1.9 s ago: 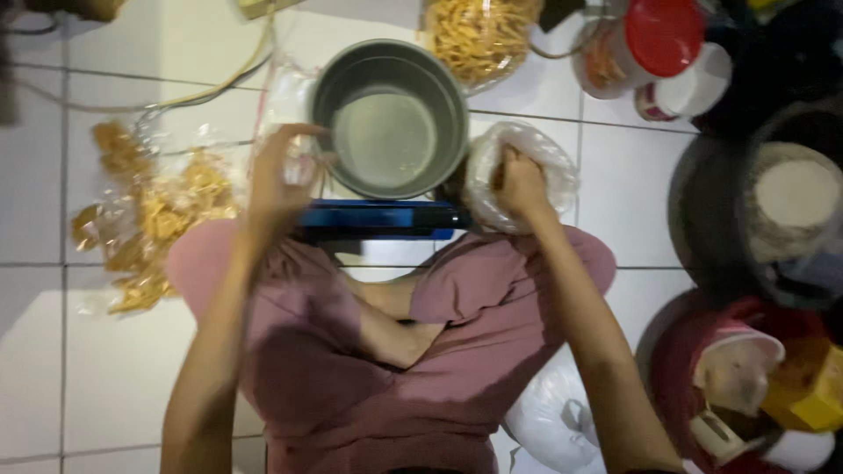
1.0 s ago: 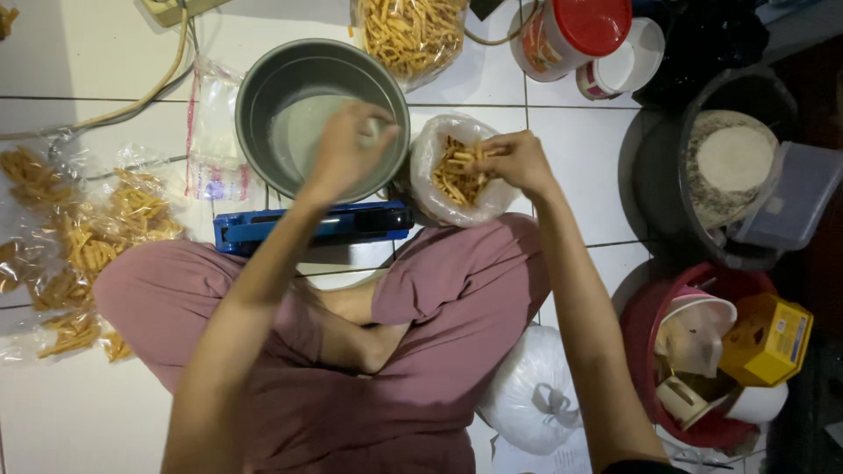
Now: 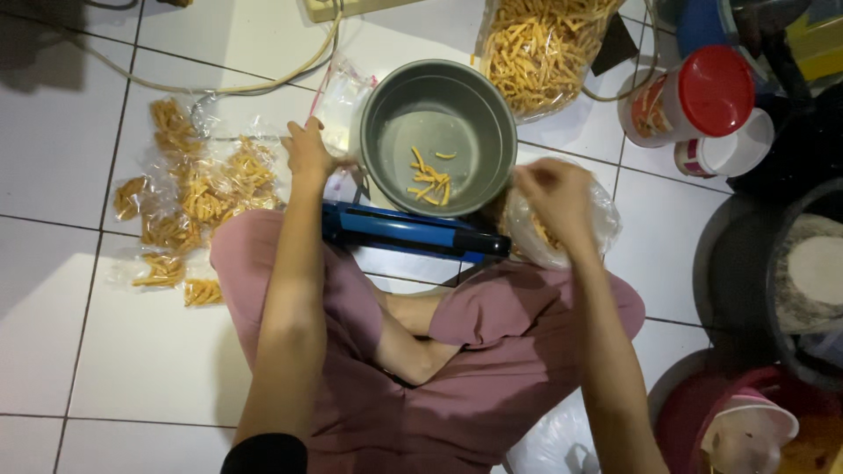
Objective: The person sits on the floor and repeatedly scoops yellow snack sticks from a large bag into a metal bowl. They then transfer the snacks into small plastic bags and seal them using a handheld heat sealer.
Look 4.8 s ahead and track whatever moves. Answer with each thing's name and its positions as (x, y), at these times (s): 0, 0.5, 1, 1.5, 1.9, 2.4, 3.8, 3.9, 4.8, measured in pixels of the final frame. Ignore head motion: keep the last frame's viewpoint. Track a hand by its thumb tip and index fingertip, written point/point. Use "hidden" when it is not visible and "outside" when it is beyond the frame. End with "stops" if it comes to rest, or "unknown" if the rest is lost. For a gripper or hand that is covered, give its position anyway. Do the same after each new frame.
small clear plastic bag: hidden (318, 140) (333, 136) (342, 137) (418, 132) (431, 164) (421, 156) (422, 160) (439, 173)
handful of yellow snack sticks: hidden hidden (569, 208) (466, 173) hidden hidden hidden hidden hidden
left hand: (352, 163)/(320, 131) (318, 143)/(323, 130) (332, 130)/(332, 119) (342, 132)/(342, 108) (414, 150)/(399, 127) (440, 175)/(429, 152) (415, 157)/(413, 153) (405, 158)/(407, 162) (437, 194)/(447, 192)
right hand: (502, 176)/(511, 178) (533, 227)/(538, 210) (561, 215)/(572, 201) (456, 183)/(465, 160) (431, 167)/(432, 154) (419, 175)/(437, 167) (426, 146)/(434, 146) (430, 158)/(436, 158) (441, 176)/(444, 142)

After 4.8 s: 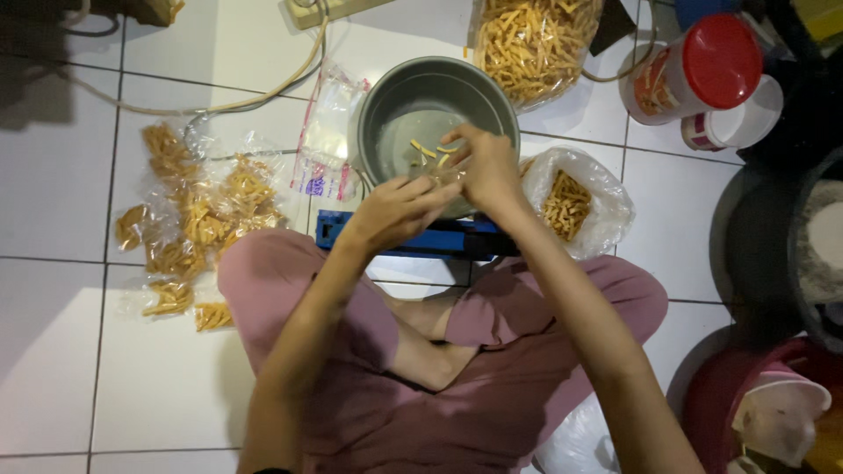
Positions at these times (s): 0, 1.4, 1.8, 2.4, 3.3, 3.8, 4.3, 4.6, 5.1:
small clear plastic bag: (440, 176) (421, 168) (421, 168) (431, 171) (422, 169) (430, 171) (429, 170) (421, 169) (419, 171)
left hand: (440, 198)/(451, 196) (413, 177)/(420, 178) (412, 175)/(421, 177) (423, 180)/(436, 181) (413, 175)/(420, 177) (422, 181)/(429, 182) (420, 180)/(427, 181) (412, 175)/(417, 176) (411, 172)/(416, 174)
right hand: (442, 178)/(442, 143) (447, 169)/(446, 156) (466, 155)/(468, 134) (446, 173)/(440, 161) (455, 176)/(456, 170) (442, 162)/(444, 146) (434, 165)/(425, 147) (449, 168)/(448, 155) (458, 162)/(462, 153)

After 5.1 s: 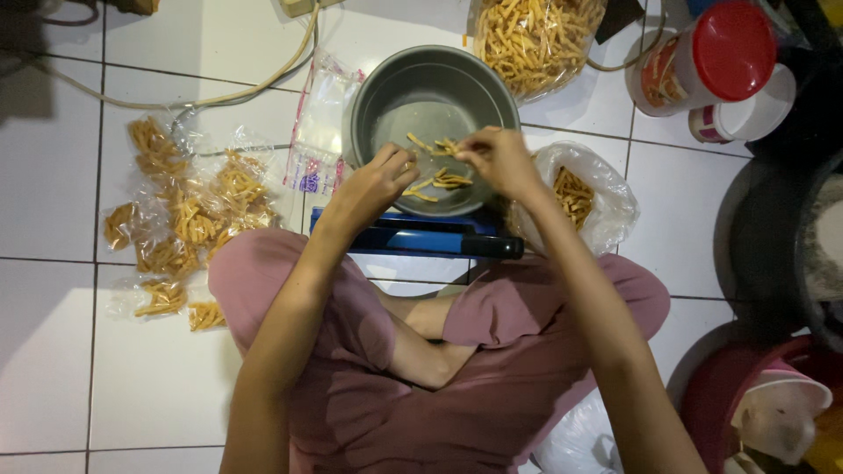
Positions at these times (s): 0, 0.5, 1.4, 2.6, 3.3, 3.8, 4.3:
handful of yellow snack sticks: (441, 180) (441, 180) (441, 180) (436, 157) (425, 159) (442, 152) (445, 126)
right hand: (457, 161)/(462, 151) (446, 159)/(450, 158) (433, 162)/(424, 143) (448, 172)/(445, 160) (436, 170)/(426, 146) (442, 168)/(449, 140) (449, 146)/(448, 127)

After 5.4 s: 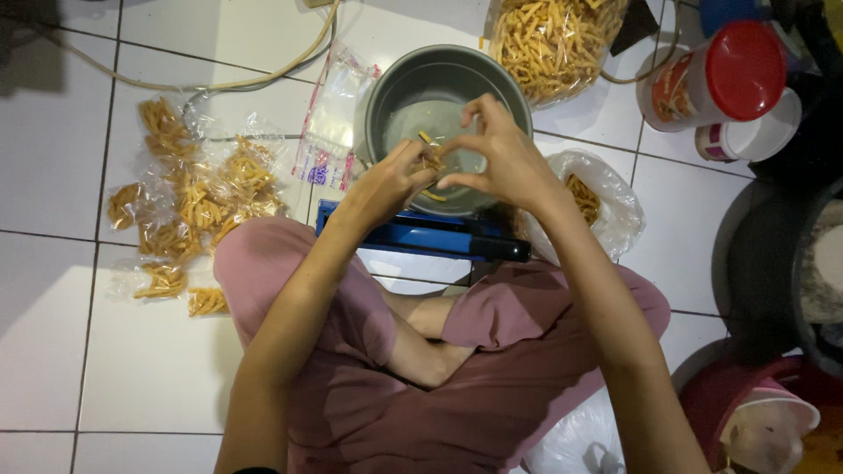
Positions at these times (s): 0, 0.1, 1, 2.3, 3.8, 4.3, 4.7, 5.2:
small clear plastic bag: (433, 161) (433, 160) (418, 142) (431, 155) (431, 159) (421, 161) (425, 154) (439, 156)
left hand: (432, 181)/(432, 176) (431, 179)/(433, 176) (418, 161)/(414, 163) (431, 175)/(426, 174) (433, 174)/(432, 176) (413, 169)/(420, 169) (418, 172)/(425, 168) (432, 173)/(435, 174)
right hand: (442, 187)/(450, 154) (438, 201)/(438, 163) (435, 172)/(439, 162) (451, 145)/(447, 133) (439, 154)/(429, 115) (432, 195)/(430, 166) (462, 164)/(466, 158) (457, 159)/(452, 160)

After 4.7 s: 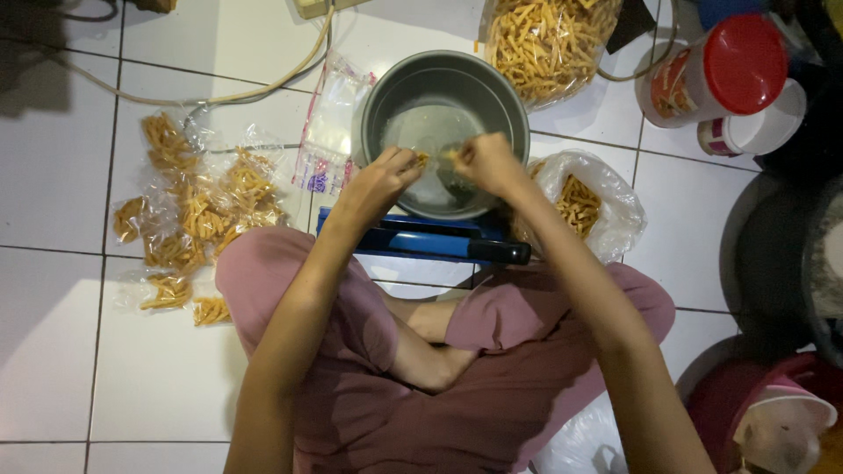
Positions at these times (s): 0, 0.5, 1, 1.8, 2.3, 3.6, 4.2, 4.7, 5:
small clear plastic bag: (420, 161) (432, 162) (436, 164) (450, 162) (439, 167) (433, 169) (443, 167) (438, 184) (436, 183)
left hand: (413, 178)/(420, 174) (426, 179)/(429, 180) (423, 173)/(432, 170) (448, 186)/(445, 173) (447, 190)/(453, 150) (427, 155)/(442, 143) (434, 167)/(445, 136) (449, 215)/(456, 177) (450, 211)/(453, 180)
right hand: (458, 168)/(462, 163) (450, 165)/(445, 166) (445, 167)/(443, 167) (449, 172)/(465, 160) (464, 193)/(464, 154) (454, 192)/(453, 169) (466, 169)/(460, 154) (475, 189)/(473, 178) (490, 171)/(508, 182)

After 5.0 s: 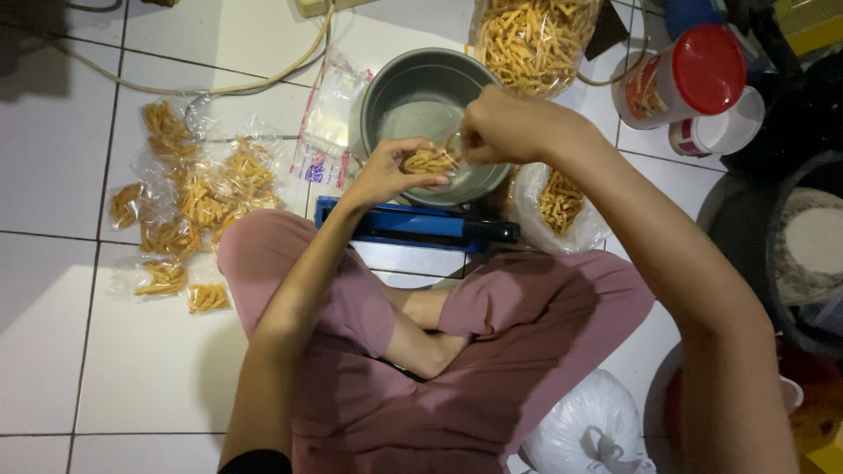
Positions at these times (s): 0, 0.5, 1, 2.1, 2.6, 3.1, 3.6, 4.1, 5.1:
small clear plastic bag: (433, 159) (435, 165) (438, 156) (441, 162) (437, 148) (437, 149) (447, 161) (427, 175) (436, 181)
left hand: (446, 187)/(448, 158) (433, 152)/(449, 151) (425, 145)/(439, 138) (433, 147)/(451, 159) (424, 136)/(447, 125) (426, 138)/(449, 127) (450, 157)/(450, 140) (444, 153)/(445, 148) (455, 154)/(454, 149)
right hand: (483, 146)/(500, 155) (468, 162)/(461, 154) (467, 144)/(463, 139) (454, 139)/(449, 135) (480, 127)/(474, 127) (450, 145)/(445, 132) (458, 159)/(455, 156) (447, 186)/(436, 175) (439, 193)/(450, 182)

